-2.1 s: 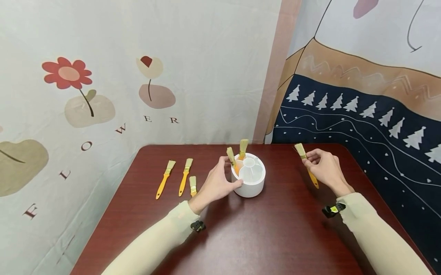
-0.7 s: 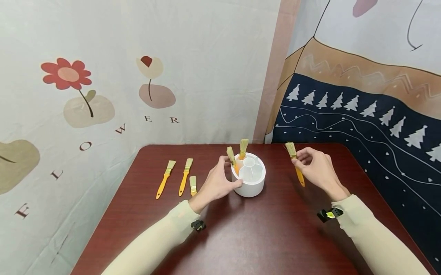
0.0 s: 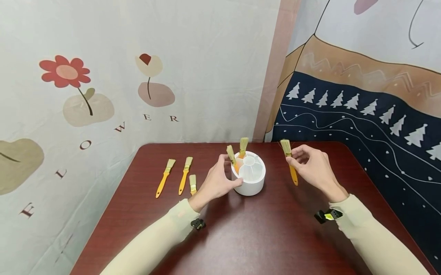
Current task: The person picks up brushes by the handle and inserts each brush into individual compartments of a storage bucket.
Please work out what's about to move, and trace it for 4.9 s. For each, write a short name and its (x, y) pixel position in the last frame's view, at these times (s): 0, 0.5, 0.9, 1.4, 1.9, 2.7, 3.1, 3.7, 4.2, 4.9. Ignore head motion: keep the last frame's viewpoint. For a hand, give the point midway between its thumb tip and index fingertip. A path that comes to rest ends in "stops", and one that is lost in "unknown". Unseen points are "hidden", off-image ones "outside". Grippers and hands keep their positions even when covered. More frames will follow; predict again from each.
yellow-handled paintbrush: (290, 162) (287, 162) (284, 160) (279, 160) (273, 158) (265, 157) (260, 156) (256, 155) (251, 157) (249, 163)
right hand: (284, 157) (280, 157) (277, 155) (272, 155) (267, 154) (260, 153) (256, 152) (252, 152) (248, 155) (244, 164)

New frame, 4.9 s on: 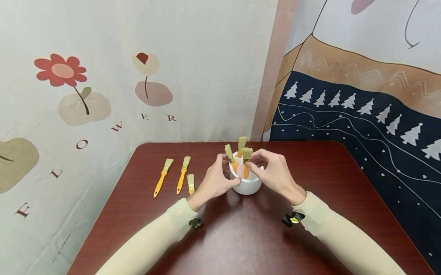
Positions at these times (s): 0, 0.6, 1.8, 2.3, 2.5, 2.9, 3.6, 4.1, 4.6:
yellow-handled paintbrush: (247, 163) (248, 167) (246, 170) (242, 172) (244, 172) (240, 165) stops
right hand: (242, 163) (242, 166) (239, 173) (238, 174) (238, 173) (236, 174) (245, 167) stops

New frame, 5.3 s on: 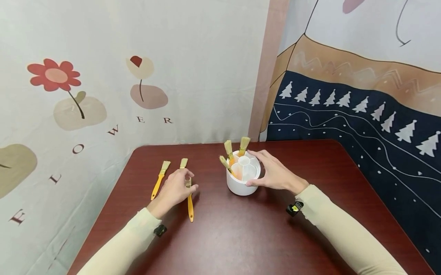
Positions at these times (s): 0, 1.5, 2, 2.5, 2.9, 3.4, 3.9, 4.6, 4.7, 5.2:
yellow-handled paintbrush: (189, 199) (189, 199) (186, 198) (185, 191) (188, 185) (190, 182) (191, 177) (197, 174) (197, 173) (196, 167)
left hand: (189, 182) (183, 193) (183, 192) (182, 186) (187, 175) (188, 172) (190, 168) (194, 165) (194, 165) (197, 162)

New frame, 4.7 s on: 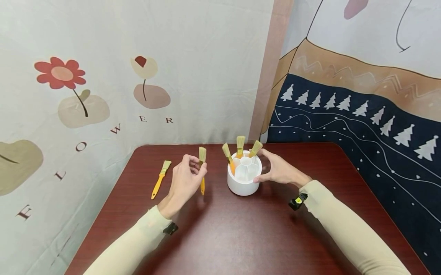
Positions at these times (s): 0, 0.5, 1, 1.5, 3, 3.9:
yellow-handled paintbrush: (203, 170) (206, 166) (210, 162) (215, 158) (227, 164) (229, 168)
left hand: (195, 165) (198, 161) (202, 157) (206, 155) (220, 162) (222, 166)

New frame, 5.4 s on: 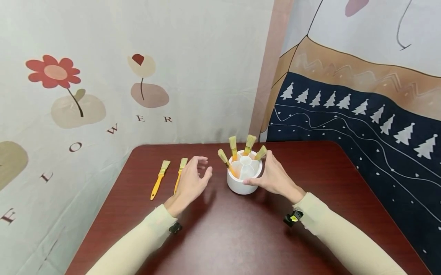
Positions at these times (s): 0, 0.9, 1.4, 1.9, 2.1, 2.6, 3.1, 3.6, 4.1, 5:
yellow-handled paintbrush: (179, 176) (179, 176) (182, 178) (188, 181) (192, 180) (195, 180) stops
left hand: (203, 164) (181, 171) (179, 176) (186, 180) (189, 181) (193, 179) stops

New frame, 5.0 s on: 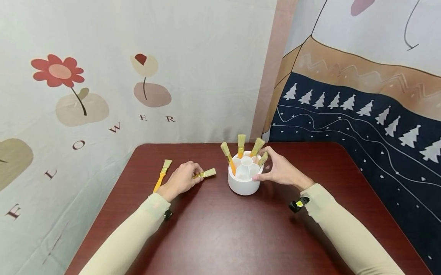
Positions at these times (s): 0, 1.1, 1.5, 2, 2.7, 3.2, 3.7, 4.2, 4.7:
yellow-handled paintbrush: (197, 177) (197, 170) (199, 168) (206, 167) (215, 167) (220, 161) (224, 157) (228, 158) (232, 164)
left hand: (196, 177) (195, 169) (196, 166) (202, 165) (210, 162) (213, 156) (215, 153) (220, 155) (224, 162)

